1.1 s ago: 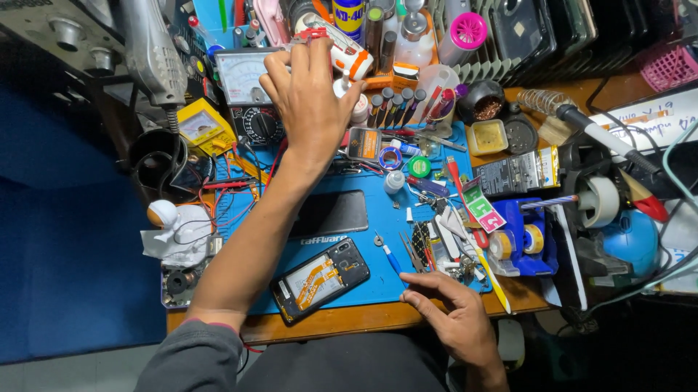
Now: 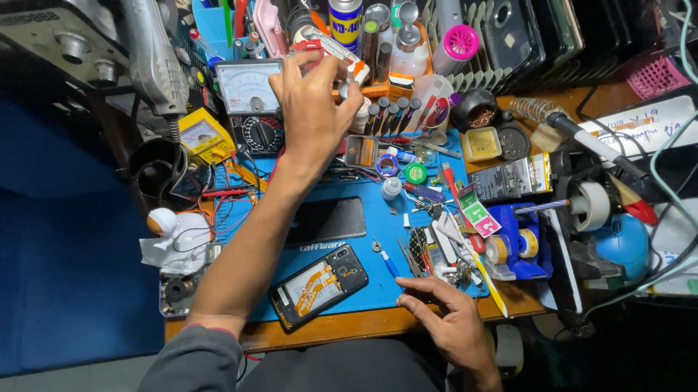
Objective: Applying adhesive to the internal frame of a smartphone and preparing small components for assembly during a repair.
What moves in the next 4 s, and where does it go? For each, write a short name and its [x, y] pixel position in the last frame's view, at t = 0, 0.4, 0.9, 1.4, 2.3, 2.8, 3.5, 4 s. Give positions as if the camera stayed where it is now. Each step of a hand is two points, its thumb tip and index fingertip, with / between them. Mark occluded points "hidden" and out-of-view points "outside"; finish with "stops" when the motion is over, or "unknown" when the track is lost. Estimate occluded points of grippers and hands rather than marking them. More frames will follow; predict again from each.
left hand: [351, 85]/[342, 82] [350, 80]/[338, 82] [352, 86]/[343, 83] [347, 87]/[337, 77] [353, 84]/[339, 85] [354, 79]/[327, 82] [297, 256]/[301, 253] [326, 285]/[299, 255]
right hand: [403, 302]/[396, 279] [403, 303]/[397, 279] [402, 304]/[395, 281] [401, 305]/[394, 281] [402, 306]/[394, 282] [407, 300]/[398, 279] [404, 304]/[402, 284] [401, 275]/[405, 256]

